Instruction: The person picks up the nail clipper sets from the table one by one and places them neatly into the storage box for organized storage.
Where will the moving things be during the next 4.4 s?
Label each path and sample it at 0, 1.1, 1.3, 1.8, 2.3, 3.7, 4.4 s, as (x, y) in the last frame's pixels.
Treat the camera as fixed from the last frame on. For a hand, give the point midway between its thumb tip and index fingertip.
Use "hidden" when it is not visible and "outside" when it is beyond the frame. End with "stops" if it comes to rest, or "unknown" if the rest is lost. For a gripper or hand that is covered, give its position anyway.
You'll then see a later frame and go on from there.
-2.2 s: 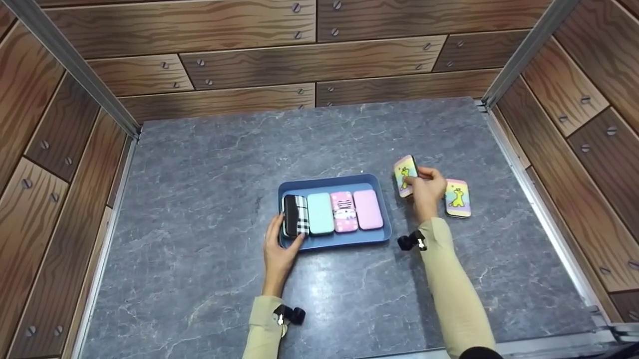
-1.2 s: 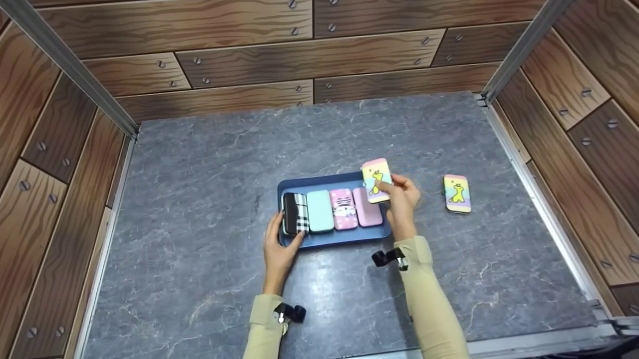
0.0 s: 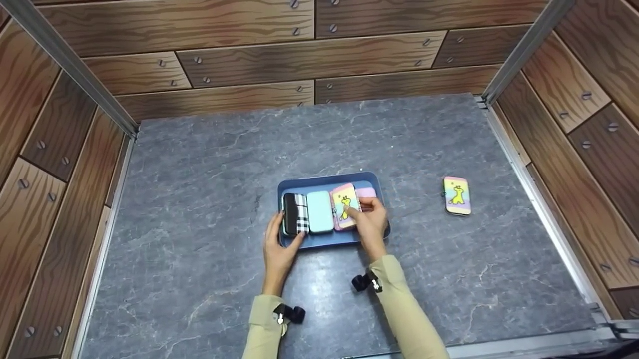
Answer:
right hand: (360, 209) (358, 213) (358, 213) (358, 213) (358, 211) (383, 206) (418, 200)

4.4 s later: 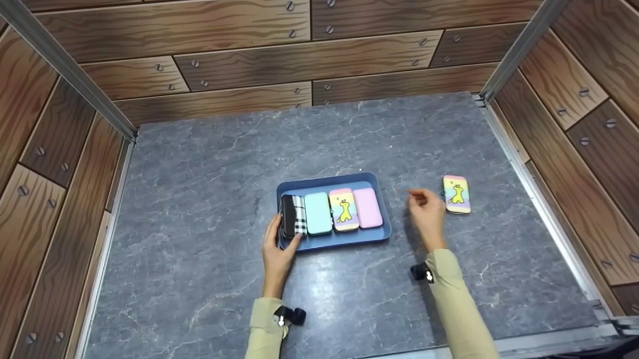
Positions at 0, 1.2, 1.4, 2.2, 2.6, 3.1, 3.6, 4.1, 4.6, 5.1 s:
rainbow giraffe nail clipper case: (456, 194) (456, 193) (456, 193) (456, 193) (455, 193) (454, 192) (455, 191) (449, 191) (435, 192) (412, 194)
right hand: (417, 200) (459, 195) (460, 194) (465, 195) (464, 195) (462, 195) (463, 193) (459, 192) (444, 193) (423, 195)

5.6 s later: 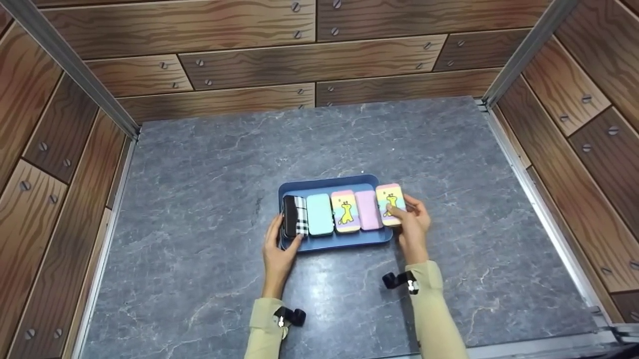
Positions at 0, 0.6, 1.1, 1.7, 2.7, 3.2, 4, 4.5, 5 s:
rainbow giraffe nail clipper case: (391, 204) (376, 207) (370, 207) stops
right hand: (402, 205) (388, 208) (381, 207) (379, 207) (381, 210) (377, 219) (375, 211) stops

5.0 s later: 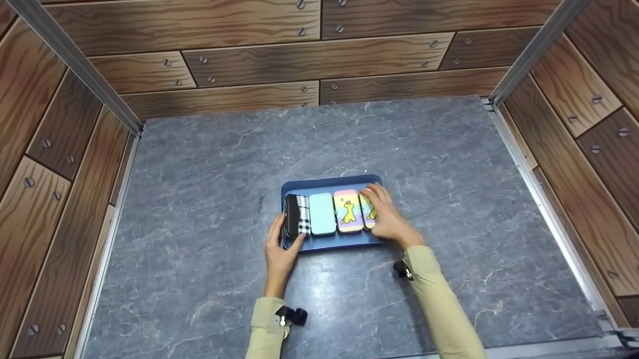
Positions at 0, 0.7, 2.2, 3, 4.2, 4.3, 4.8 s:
left hand: (303, 228) (303, 227) (303, 228) (301, 227) (293, 224) (294, 223) (293, 218)
right hand: (377, 213) (375, 217) (375, 212) (391, 209) (396, 213) (396, 212) unknown

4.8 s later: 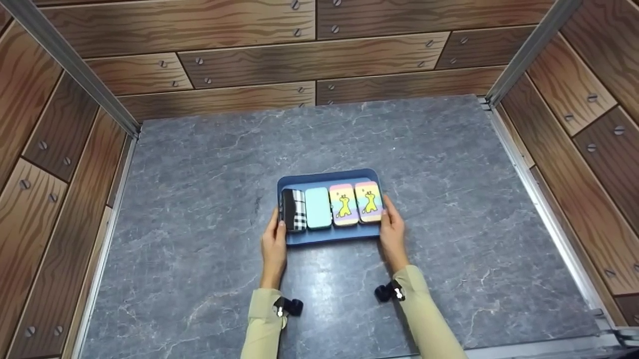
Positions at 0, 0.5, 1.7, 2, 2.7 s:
rainbow giraffe nail clipper case: (343, 204) (343, 193) (341, 172) stops
rainbow giraffe nail clipper case: (369, 201) (368, 190) (365, 170) stops
blue plastic storage tray: (332, 207) (331, 195) (330, 175) stops
left hand: (289, 218) (290, 205) (292, 183) stops

